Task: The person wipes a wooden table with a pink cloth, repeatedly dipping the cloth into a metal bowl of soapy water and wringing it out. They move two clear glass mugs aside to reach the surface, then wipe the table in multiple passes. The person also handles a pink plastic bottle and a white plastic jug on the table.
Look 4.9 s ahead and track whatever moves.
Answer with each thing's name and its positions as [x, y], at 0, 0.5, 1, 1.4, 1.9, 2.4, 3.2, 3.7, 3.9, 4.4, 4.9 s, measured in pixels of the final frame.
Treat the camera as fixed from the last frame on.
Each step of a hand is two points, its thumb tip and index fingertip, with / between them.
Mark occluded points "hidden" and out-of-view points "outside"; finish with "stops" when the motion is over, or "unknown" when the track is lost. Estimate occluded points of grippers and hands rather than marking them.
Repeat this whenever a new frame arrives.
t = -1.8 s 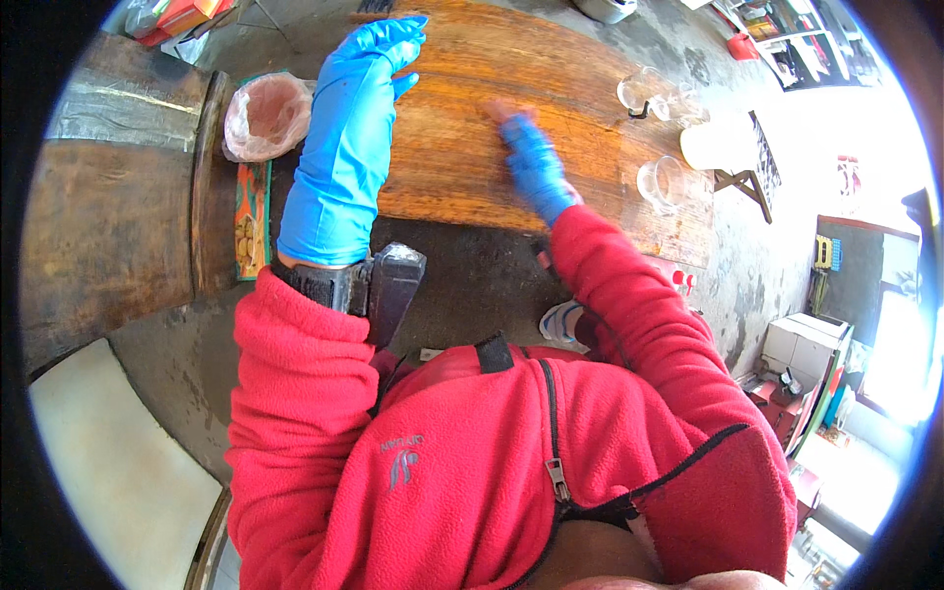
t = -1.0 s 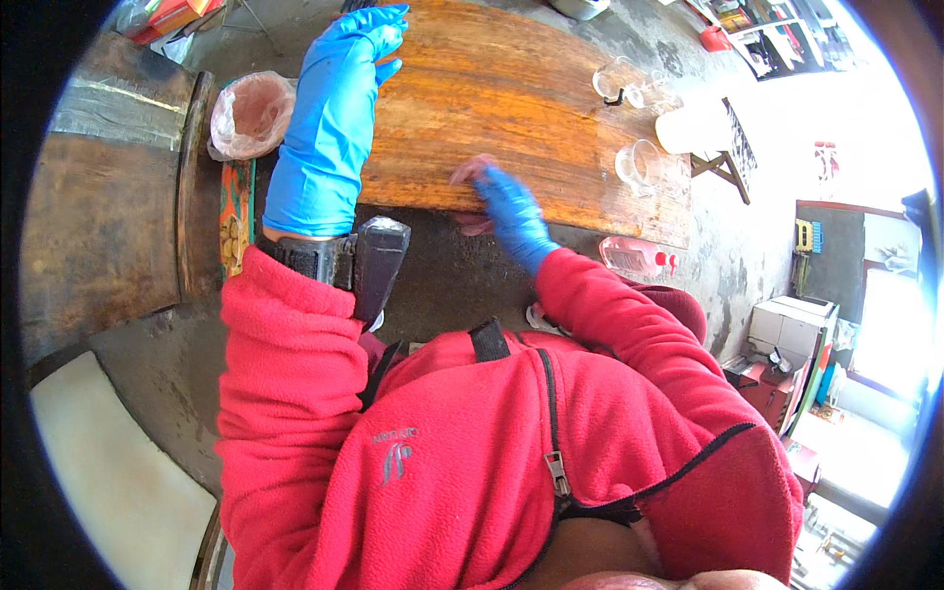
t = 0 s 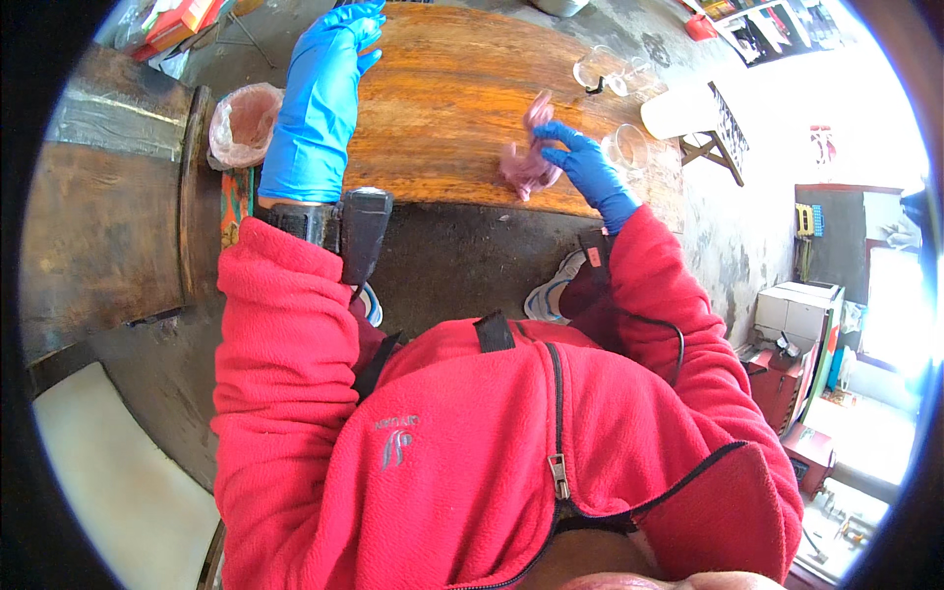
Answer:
pink cloth: [528, 153] [521, 171] [396, 130] [496, 148] [491, 142] [485, 80] [565, 177] [477, 127] [548, 175] [360, 139] [390, 77]
left hand: [359, 24]/[369, 9] [507, 183]/[509, 136] [420, 135]/[416, 128] [489, 171]/[491, 149] [488, 168]/[481, 147] [493, 104]/[493, 94] [548, 186]/[557, 181] [488, 146]/[493, 134] [533, 193]/[539, 171] [386, 140]/[372, 124] [404, 90]/[400, 68]
right hand: [549, 143]/[545, 120] [616, 117]/[619, 98] [657, 126]/[653, 102] [654, 126]/[653, 105] [623, 135]/[623, 111] [571, 198]/[571, 172] [567, 209]/[553, 191] [559, 219]/[553, 200] [557, 227]/[553, 213] [566, 219]/[561, 183] [567, 213]/[558, 180]

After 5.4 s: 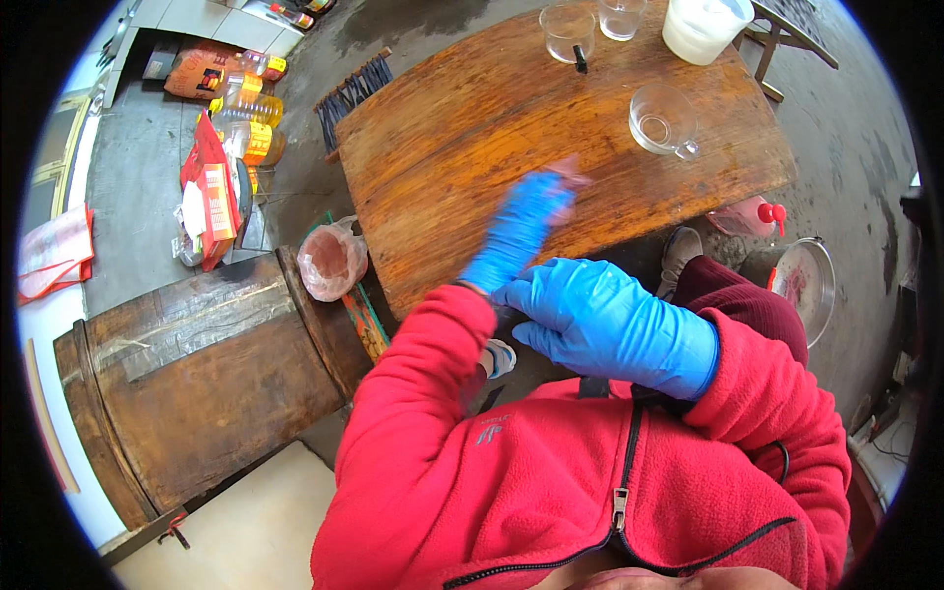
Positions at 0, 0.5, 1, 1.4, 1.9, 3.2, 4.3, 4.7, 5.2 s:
pink cloth: [562, 183] [558, 87] [381, 163] [511, 108] [351, 227] [457, 180] [852, 284] [802, 286] [792, 286]
left hand: [548, 202]/[556, 176] [563, 118]/[558, 91] [414, 147]/[412, 138] [513, 122]/[514, 103] [346, 209]/[351, 193] [468, 196]/[448, 175] [862, 233]/[856, 228] [796, 236]/[791, 229] [756, 252]/[755, 251]
right hand: [526, 336]/[509, 300] [529, 328]/[512, 290] [526, 332]/[506, 296] [511, 317]/[499, 283] [509, 332]/[502, 303] [529, 368]/[530, 345] [883, 325]/[887, 308] [783, 287]/[789, 271] [744, 283]/[751, 272]

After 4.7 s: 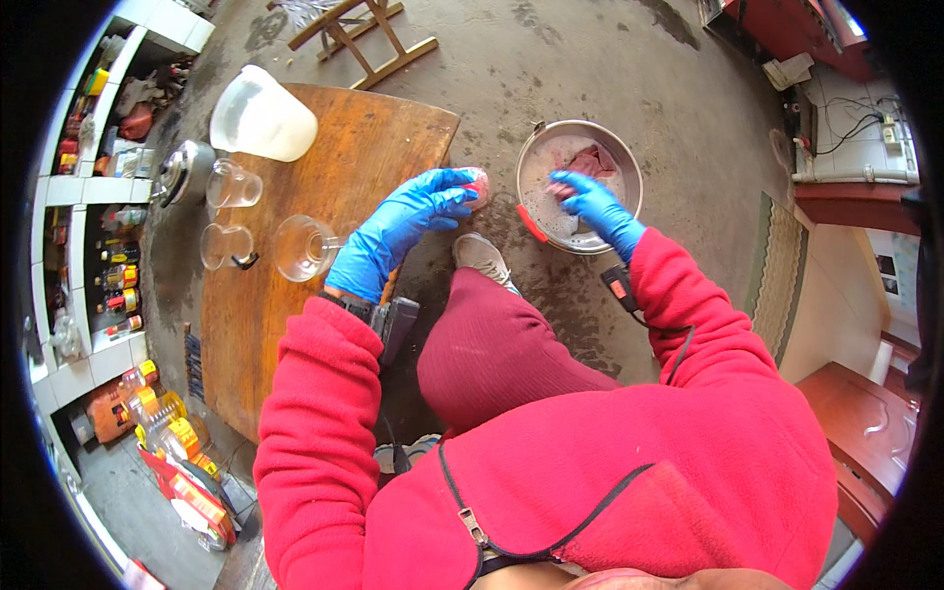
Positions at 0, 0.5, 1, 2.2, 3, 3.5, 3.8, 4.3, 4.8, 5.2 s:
pink cloth: [581, 168] [572, 179] [533, 198] [556, 185] [545, 201] [548, 212] [542, 202] [525, 223] [532, 237] [556, 210]
metal bowl with red-grip handle: [580, 186] [573, 186] [532, 200] stops
left hand: [466, 193]/[473, 180] [469, 231]/[480, 221] [468, 230]/[477, 224] [526, 215]/[530, 192] [551, 228]/[545, 190] [539, 250]/[547, 244] [533, 230]/[529, 214] [510, 238]/[504, 200] [502, 245]/[500, 210] [535, 249]/[541, 187]
right hand: [553, 200]/[551, 177] [526, 231]/[524, 215] [505, 258]/[493, 238] [603, 134]/[578, 135] [557, 173]/[540, 163] [526, 210]/[534, 171] [555, 172]/[543, 166] [542, 218]/[539, 207] [544, 240]/[542, 238] [578, 210]/[553, 179]

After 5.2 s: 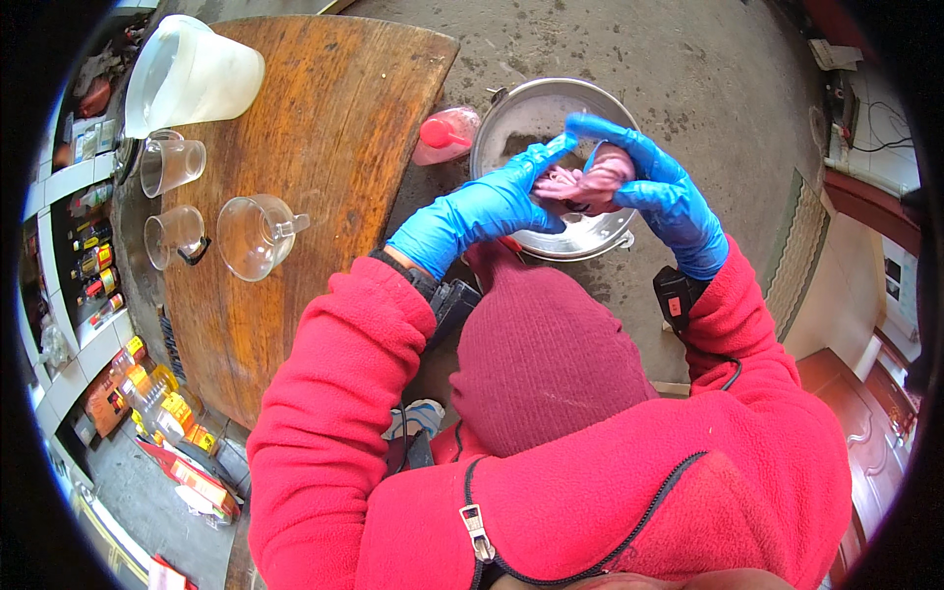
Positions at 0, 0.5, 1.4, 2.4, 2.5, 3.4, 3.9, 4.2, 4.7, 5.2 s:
pink cloth: [587, 180] [591, 179] [583, 190] hidden hidden [588, 162] [596, 165] [602, 162] [603, 187] [609, 159]
left hand: [554, 226]/[567, 143] [569, 206]/[589, 164] [576, 231]/[583, 212] [516, 185]/[503, 140] [513, 191]/[505, 151] [554, 188]/[563, 139] [582, 189]/[562, 126] [608, 224]/[601, 187] [605, 234]/[606, 206] [593, 226]/[574, 96]
right hand: [626, 196]/[593, 144] [622, 134]/[562, 133] [622, 116]/[573, 106] [532, 194]/[533, 182] [539, 194]/[538, 188] [647, 155]/[618, 143] [610, 135]/[593, 125] [625, 129]/[601, 110] [628, 118]/[598, 118] [657, 106]/[626, 84]

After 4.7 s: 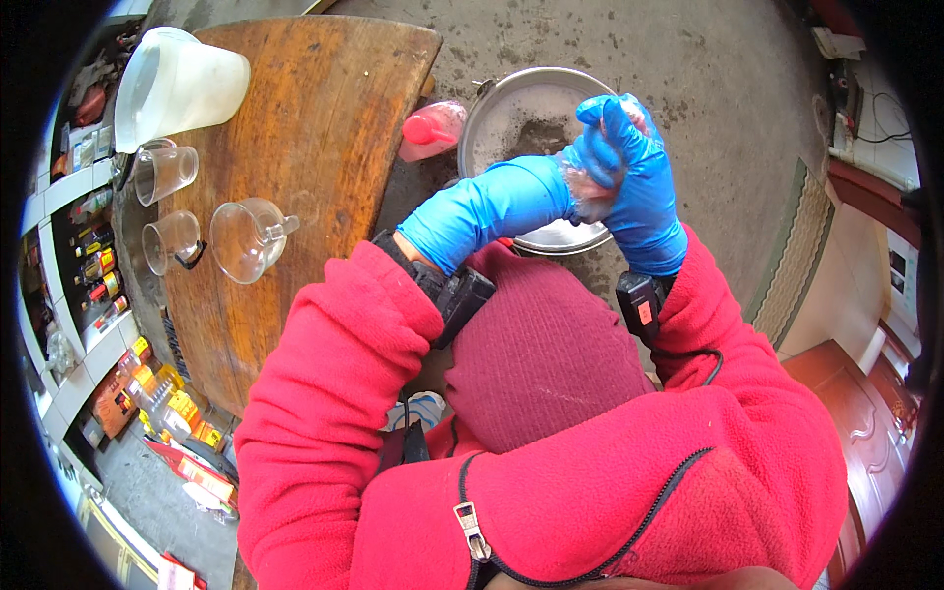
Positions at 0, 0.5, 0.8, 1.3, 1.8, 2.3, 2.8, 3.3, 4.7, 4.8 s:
pink cloth: [593, 180] [600, 153] [678, 132] [647, 166] [621, 105] [178, 512] [237, 428] [280, 430] [269, 446] [255, 416]
left hand: [597, 228]/[599, 198] [581, 221]/[561, 87] [673, 191]/[615, 68] [623, 157]/[615, 121] [623, 139]/[574, 75] [184, 526]/[155, 434] [239, 434]/[238, 424] [278, 421]/[241, 404] [275, 382]/[245, 375] [293, 358]/[257, 358]
right hand: [617, 108]/[586, 109] [648, 95]/[614, 73] [725, 90]/[692, 35] [717, 88]/[654, 44] [696, 66]/outside [180, 507]/[109, 437] [215, 392]/[203, 385] [236, 438]/[236, 418] [258, 427]/[246, 409] [296, 456]/[280, 439]

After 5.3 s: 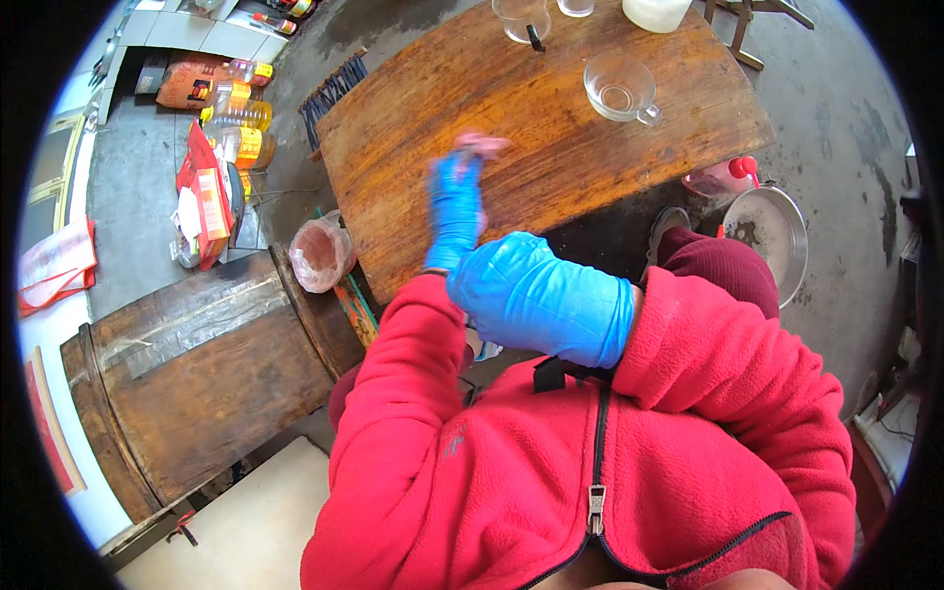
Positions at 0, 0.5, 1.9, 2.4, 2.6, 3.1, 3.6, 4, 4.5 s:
pink cloth: [476, 150] [563, 159] [382, 146] [542, 115] [393, 128] [519, 131] [526, 146] stops
wide clear glass mug: [619, 88] [619, 88] [619, 88] [619, 88] [619, 88] [619, 88] [619, 88] [604, 85] [591, 74]
left hand: [487, 170]/[487, 147] [544, 180]/[541, 162] [401, 164]/[396, 143] [536, 145]/[550, 124] [416, 145]/[421, 125] [524, 181]/[528, 154] [661, 145]/[640, 112] [610, 113]/[621, 123] [579, 102]/[572, 110]
right hand: [491, 312]/[494, 297] [500, 306]/[504, 295] [522, 294]/[521, 281] [532, 283]/[532, 269] [539, 290]/[537, 272] [533, 298]/[527, 283] [532, 258]/[526, 232] [540, 268]/[540, 249] [532, 274]/[540, 262]

